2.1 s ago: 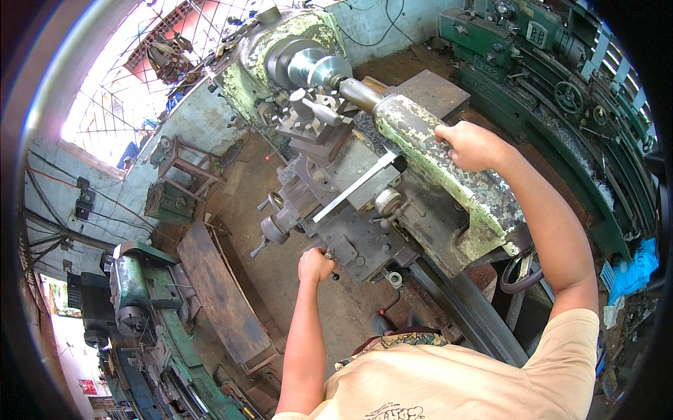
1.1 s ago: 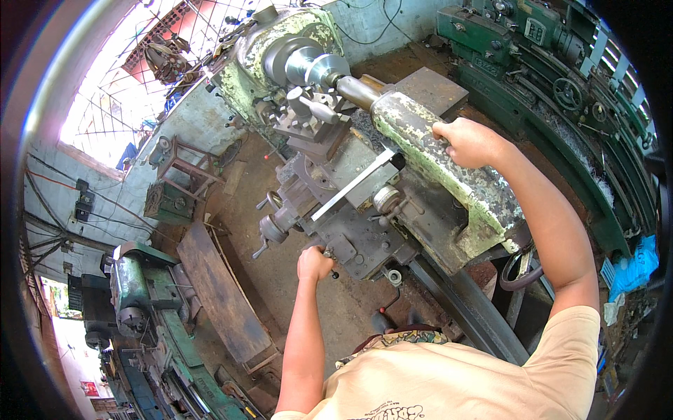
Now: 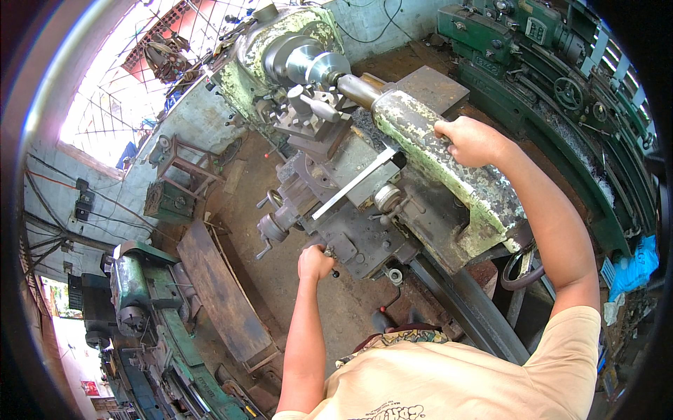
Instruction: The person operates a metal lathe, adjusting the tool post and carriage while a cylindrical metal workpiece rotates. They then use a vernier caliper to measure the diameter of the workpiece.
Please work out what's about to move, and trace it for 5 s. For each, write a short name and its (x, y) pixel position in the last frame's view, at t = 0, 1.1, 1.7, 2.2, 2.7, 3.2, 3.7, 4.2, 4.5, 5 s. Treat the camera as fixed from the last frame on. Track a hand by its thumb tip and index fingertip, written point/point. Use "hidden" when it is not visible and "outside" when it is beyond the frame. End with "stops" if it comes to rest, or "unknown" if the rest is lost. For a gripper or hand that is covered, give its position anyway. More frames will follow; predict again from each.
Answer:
lathe feed lever: (323, 255) (323, 255) (324, 256) (323, 256) (323, 256) (323, 255) (323, 255) (323, 254) (324, 255) (327, 241)

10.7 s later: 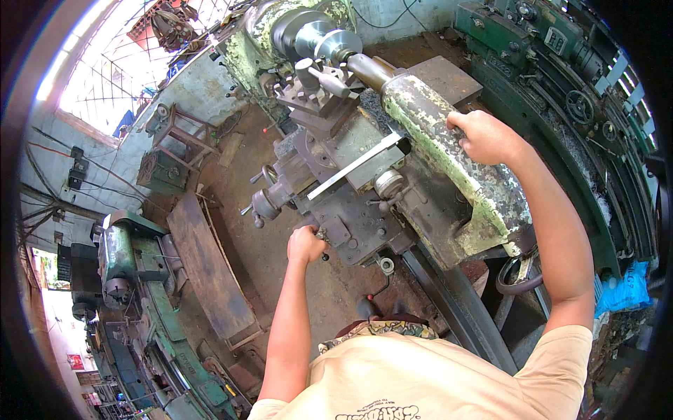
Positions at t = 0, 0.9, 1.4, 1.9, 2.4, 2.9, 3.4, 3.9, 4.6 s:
lathe feed lever: (316, 238) (316, 238) (315, 238) (316, 238) (315, 237) (316, 238) (319, 237) (334, 240) (344, 256)
left hand: (324, 246)/(318, 234) (325, 246)/(318, 234) (325, 246)/(319, 234) (326, 247)/(318, 234) (324, 245)/(319, 233) (325, 245)/(319, 233) (324, 242)/(320, 234) (340, 245)/(331, 236) (278, 213)/(275, 187)
right hand: (467, 143)/(454, 129) (466, 144)/(455, 130) (466, 145)/(454, 130) (466, 145)/(455, 130) (466, 145)/(455, 130) (466, 143)/(454, 130) (465, 142)/(457, 129) (425, 219)/(430, 205) (323, 263)/(333, 260)

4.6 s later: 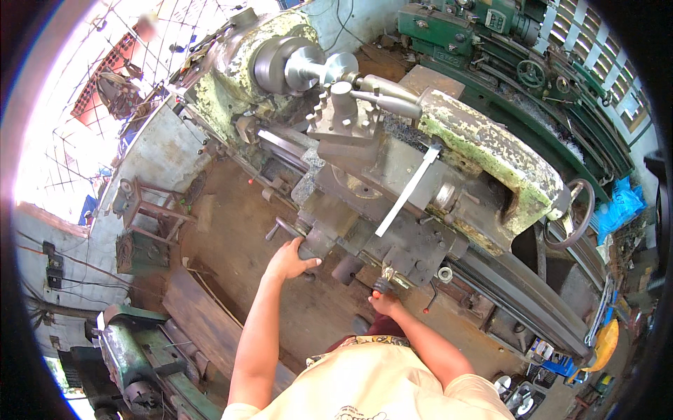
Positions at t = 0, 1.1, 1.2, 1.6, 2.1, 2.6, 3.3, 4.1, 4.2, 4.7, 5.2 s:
lathe feed lever: (384, 283) (367, 311) (367, 312) (366, 308) (365, 309) (366, 312) (365, 309) stops
right hand: (367, 298)/(374, 292) (354, 306)/(361, 297) (354, 307)/(361, 297) (355, 307)/(363, 297) (355, 308)/(365, 302) (354, 310)/(367, 304) (355, 308)/(365, 302) (355, 307)/(364, 298) stops

